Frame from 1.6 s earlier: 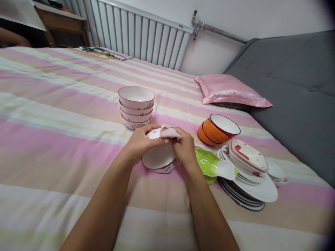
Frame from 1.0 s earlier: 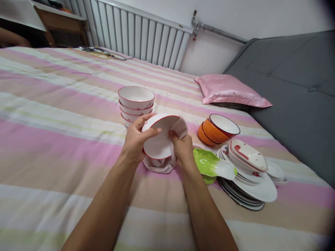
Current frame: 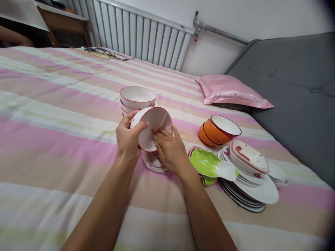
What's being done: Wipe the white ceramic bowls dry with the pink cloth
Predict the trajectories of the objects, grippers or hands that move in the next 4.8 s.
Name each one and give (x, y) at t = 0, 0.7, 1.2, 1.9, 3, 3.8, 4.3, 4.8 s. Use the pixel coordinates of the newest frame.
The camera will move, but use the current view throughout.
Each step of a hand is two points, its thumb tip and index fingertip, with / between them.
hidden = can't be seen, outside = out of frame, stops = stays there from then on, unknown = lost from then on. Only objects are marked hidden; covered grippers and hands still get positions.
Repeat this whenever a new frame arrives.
white ceramic bowl with red rim: (152, 128) (154, 127) (155, 127) (151, 125) (163, 139) (162, 142) (165, 143) (165, 143)
pink cloth: (160, 158) (157, 156) (157, 159) (154, 156) (169, 157) (162, 161) (160, 168) (159, 168)
left hand: (149, 122)/(141, 113) (151, 123)/(142, 110) (152, 123)/(143, 111) (146, 122)/(138, 110) (167, 130)/(159, 123) (167, 135)/(162, 131) (168, 135)/(162, 133) (168, 134)/(165, 130)
right hand: (158, 142)/(150, 135) (156, 148)/(140, 136) (160, 145)/(153, 130) (154, 149)/(139, 139) (175, 134)/(172, 136) (164, 145)/(158, 144) (162, 162)/(159, 169) (162, 158)/(157, 155)

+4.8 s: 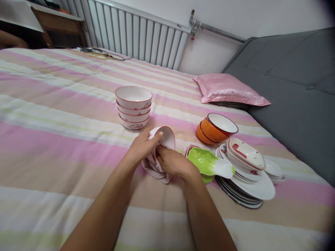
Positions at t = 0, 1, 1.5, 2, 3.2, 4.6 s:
right hand: (158, 158)/(153, 154) (156, 156)/(153, 163) (157, 158)/(155, 156) (154, 150)/(146, 143) (156, 149)/(147, 146) (155, 151)/(150, 144)

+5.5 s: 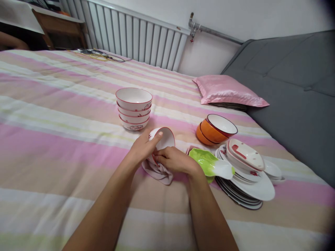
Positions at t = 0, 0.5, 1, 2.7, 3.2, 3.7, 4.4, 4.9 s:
right hand: (157, 157)/(158, 167) (159, 156)/(156, 149) (155, 151)/(150, 153) (156, 152)/(149, 138) (157, 153)/(157, 136) (163, 155)/(158, 152) (164, 157)/(153, 161) (159, 167)/(153, 165)

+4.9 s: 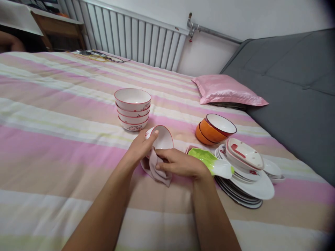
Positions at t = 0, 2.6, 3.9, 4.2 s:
white ceramic bowl with red rim: (159, 141) (159, 146) outside outside
pink cloth: (157, 167) (145, 159) outside outside
left hand: (159, 130)/(156, 136) (157, 130)/(151, 136) outside/(145, 228) outside/(155, 237)
right hand: (159, 167)/(153, 165) (144, 169)/(142, 161) outside outside

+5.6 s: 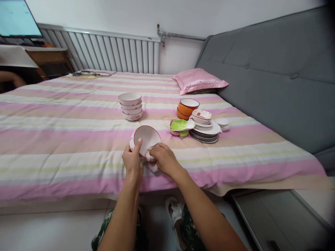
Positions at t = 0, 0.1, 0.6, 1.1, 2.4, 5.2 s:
white ceramic bowl with red rim: (146, 142) (146, 143) (146, 143) (146, 143) hidden (124, 138)
pink cloth: (151, 159) (151, 162) (147, 157) (147, 160) (146, 157) (142, 147)
right hand: (153, 158)/(149, 160) (154, 160)/(150, 161) (149, 160)/(144, 158) (152, 161)/(147, 159) (154, 160)/(147, 158) (159, 141)/(158, 136)

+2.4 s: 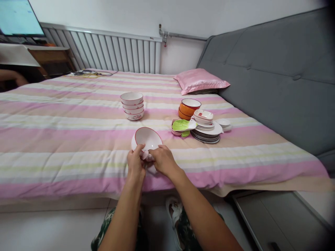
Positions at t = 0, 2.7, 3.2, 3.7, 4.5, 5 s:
white ceramic bowl with red rim: hidden (127, 137) (137, 140) (145, 143) (152, 147) (148, 146)
pink cloth: (148, 157) (144, 146) (148, 148) (156, 151) (151, 163) (159, 155)
right hand: (156, 159)/(148, 158) (160, 141)/(160, 136) (153, 137)/(147, 141) (161, 132)/(158, 133) (157, 158)/(158, 160) (167, 142)/(164, 144)

